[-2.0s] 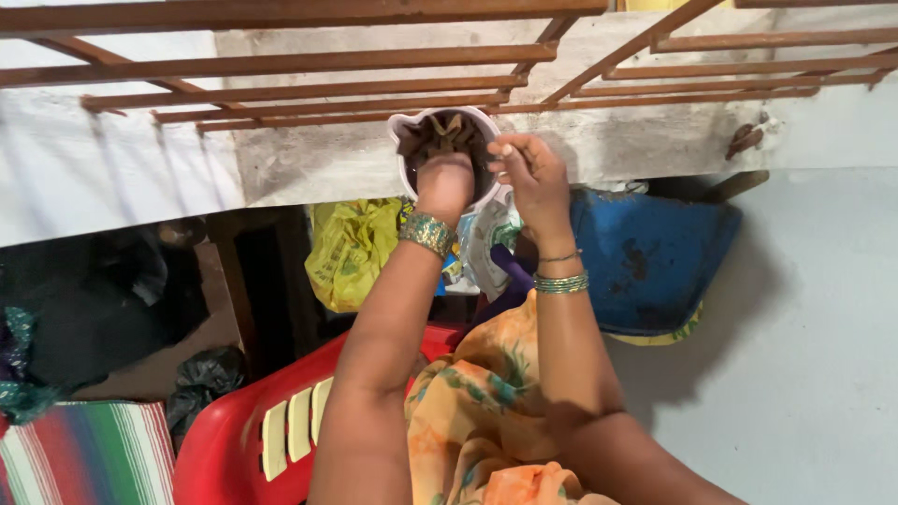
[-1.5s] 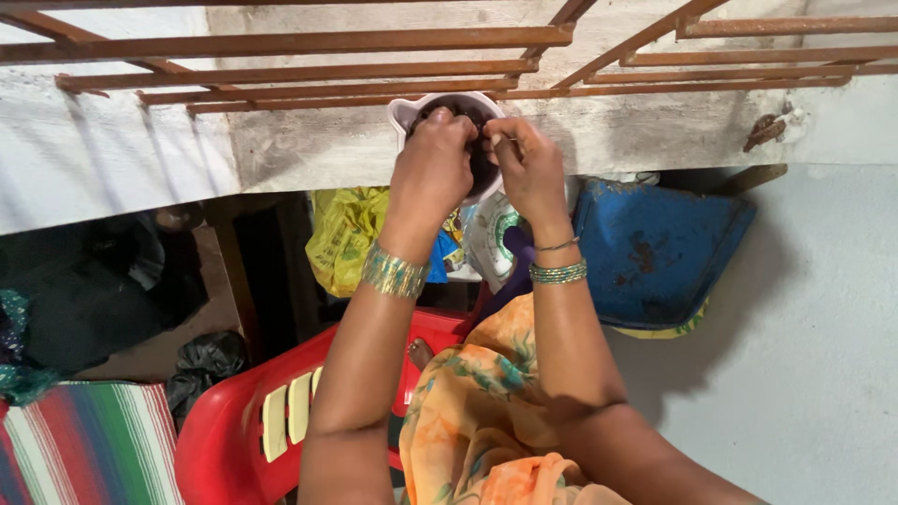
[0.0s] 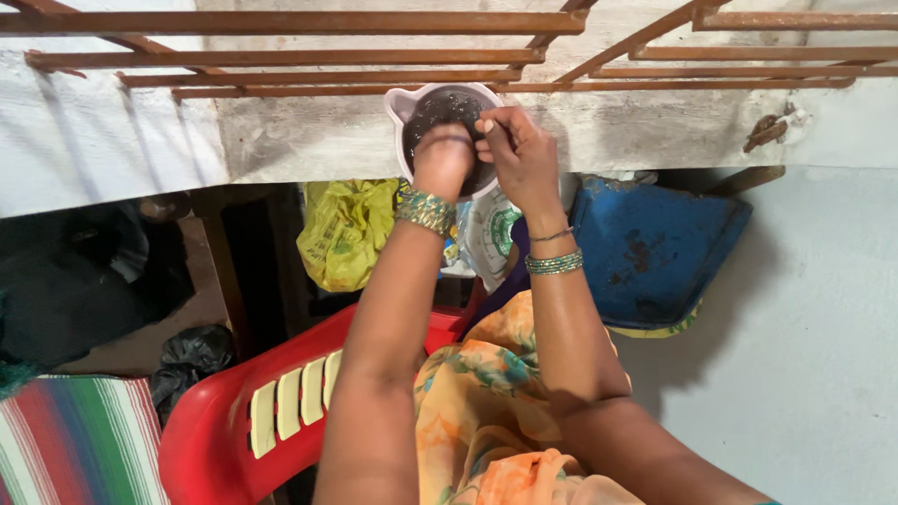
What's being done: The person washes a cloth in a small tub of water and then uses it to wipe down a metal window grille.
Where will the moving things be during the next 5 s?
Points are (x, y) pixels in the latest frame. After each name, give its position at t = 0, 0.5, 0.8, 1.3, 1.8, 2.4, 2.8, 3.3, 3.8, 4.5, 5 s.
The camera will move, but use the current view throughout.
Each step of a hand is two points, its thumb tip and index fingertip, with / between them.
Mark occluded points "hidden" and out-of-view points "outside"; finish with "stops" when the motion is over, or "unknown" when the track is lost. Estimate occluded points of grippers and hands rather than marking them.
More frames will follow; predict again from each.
brown cloth: (449, 118) (473, 138) (453, 126) (473, 144) (497, 149) (478, 143) (451, 131) (481, 151) (459, 138) (444, 144) (455, 134)
left hand: (464, 138)/(465, 138) (463, 129)/(469, 131) (454, 154)/(463, 153) (455, 150)/(464, 142) (469, 184)/(499, 137) (469, 164)/(461, 113) (473, 149)/(470, 148) (480, 172)/(477, 133) (427, 171)/(419, 120) (438, 164)/(422, 123) (463, 176)/(427, 126)
right hand: (489, 122)/(482, 117) (496, 111)/(490, 110) (502, 107)/(496, 108) (504, 121)/(485, 113) (468, 154)/(461, 124) (478, 147)/(477, 105) (489, 151)/(472, 117) (482, 128)/(455, 113) (477, 148)/(479, 107) (468, 160)/(454, 109) (450, 189)/(449, 125)

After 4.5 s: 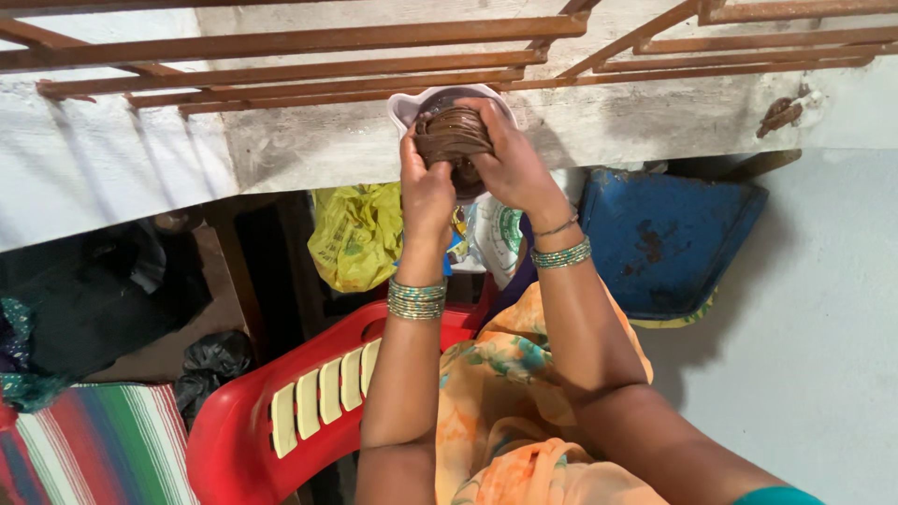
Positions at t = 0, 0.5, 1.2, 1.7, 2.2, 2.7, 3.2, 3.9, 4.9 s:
brown cloth: (453, 137) (464, 126) hidden hidden hidden hidden hidden hidden (471, 110)
left hand: (448, 158)/(430, 117) (473, 169)/(436, 120) (466, 159)/(504, 118) (466, 127)/(462, 119) (468, 123)/(471, 101) (457, 136)/(479, 110) (444, 143)/(445, 131) (444, 143)/(441, 122) (456, 134)/(436, 82)
right hand: (478, 153)/(463, 102) (460, 182)/(458, 118) (453, 196)/(445, 139) (450, 151)/(462, 100) (476, 120)/(479, 89) (447, 162)/(451, 125) (459, 132)/(453, 114) (436, 148)/(465, 94) (474, 143)/(477, 94)

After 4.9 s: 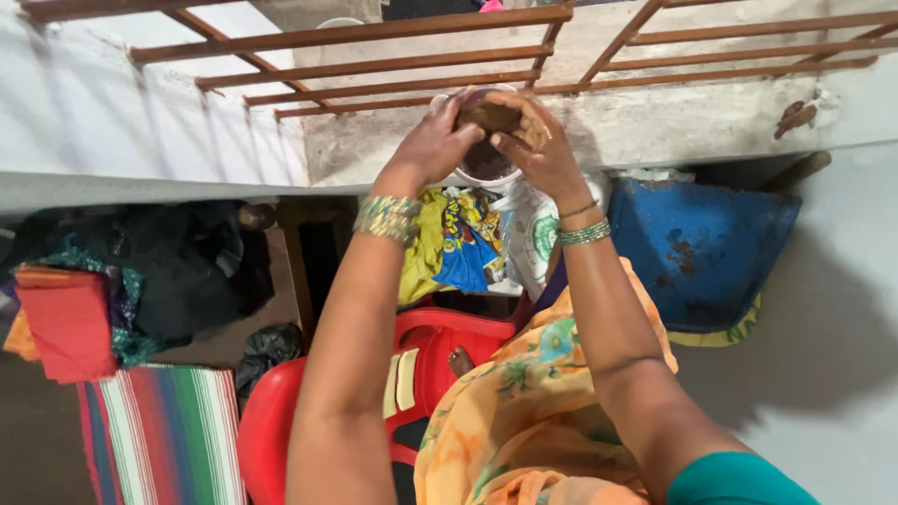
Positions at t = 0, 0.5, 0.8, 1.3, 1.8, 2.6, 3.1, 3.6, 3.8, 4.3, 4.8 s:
brown cloth: (490, 116) (504, 230) (526, 341) (567, 504) (547, 491) outside outside (680, 425) outside outside hidden
left hand: (477, 139)/(462, 96) (500, 252)/(487, 235) (423, 320)/(419, 312) outside/(532, 459) outside outside outside (490, 316)/(518, 236) (775, 416)/(780, 266) unknown
right hand: (491, 142)/(494, 100) (529, 212)/(530, 225) (560, 318)/(555, 308) (598, 497)/(579, 478) (679, 464)/(655, 456) outside outside outside outside unknown

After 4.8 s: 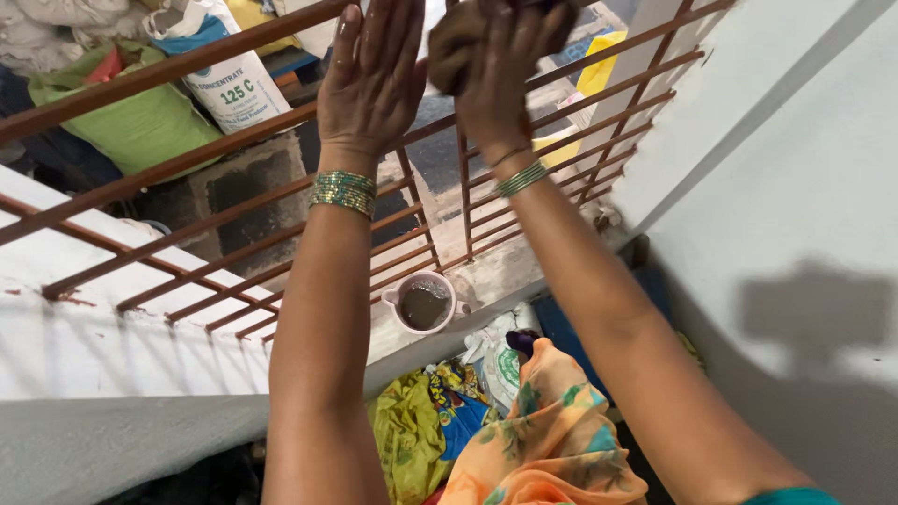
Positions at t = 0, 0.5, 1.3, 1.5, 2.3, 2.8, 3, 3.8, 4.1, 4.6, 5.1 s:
brown cloth: (477, 39) (497, 111) (469, 147) (518, 135) (519, 110) (675, 100) (626, 44) (563, 52) (581, 101) (661, 52) outside
left hand: (416, 67)/(412, 11) (395, 147)/(397, 103) (383, 168)/(384, 130) (401, 172)/(391, 131) (415, 164)/(440, 123) (428, 164)/(433, 118) (436, 161)/(430, 116) (428, 121)/(417, 109) (422, 121)/(416, 108) (425, 122)/(416, 109) (423, 122)/(411, 114)
right hand: (477, 43)/outside (498, 99)/(506, 67) (441, 182)/(444, 148) (492, 162)/(496, 130) (531, 116)/(523, 82) (656, 105)/(669, 98) (602, 61)/(646, 51) (569, 71)/(600, 43) (582, 89)/(606, 67) (698, 8)/(711, 23) outside

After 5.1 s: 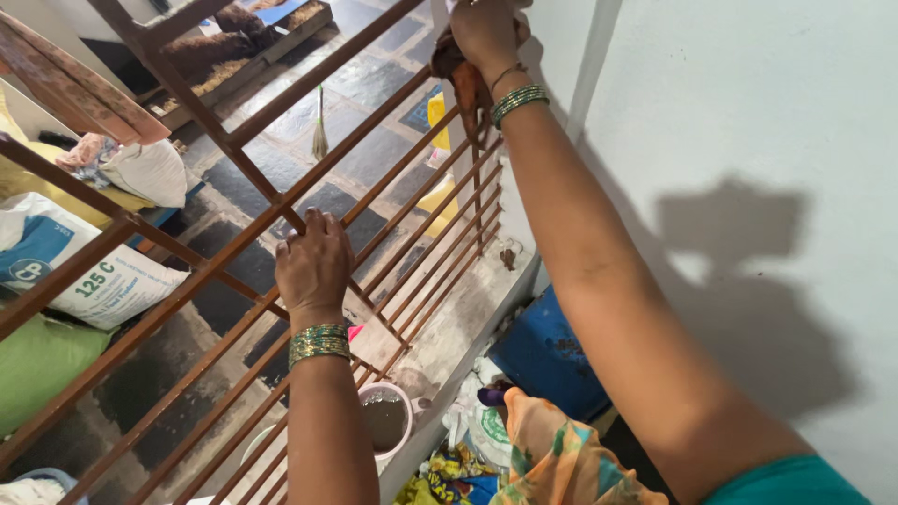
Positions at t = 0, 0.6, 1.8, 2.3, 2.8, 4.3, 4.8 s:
brown cloth: (466, 63) (505, 10) (480, 112) (460, 82) hidden (484, 89) (311, 144)
right hand: outside (476, 54)/outside (480, 46)/(478, 24) (504, 39)/(499, 17) unknown

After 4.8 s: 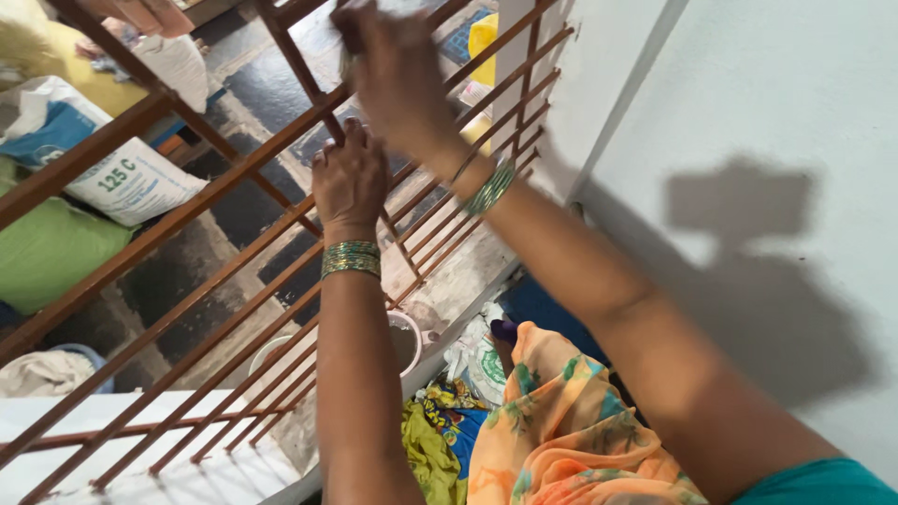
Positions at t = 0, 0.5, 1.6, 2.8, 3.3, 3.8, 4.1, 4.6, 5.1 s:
brown cloth: (351, 35) (255, 159) (481, 75) outside outside (481, 63) outside (517, 80) hidden
left hand: (369, 135)/(357, 129) (372, 139)/(350, 117) (374, 145)/(360, 141) (361, 122)/(350, 125) (360, 111)/(341, 125) (361, 119)/(348, 121) (365, 112)/(350, 121) (364, 120)/(351, 119) (371, 112)/(355, 122)
right hand: (358, 61)/(357, 19) (291, 195)/(227, 168) (450, 103)/(455, 74) outside outside (493, 57)/(507, 2) (541, 8)/outside (488, 87)/(523, 43) unknown

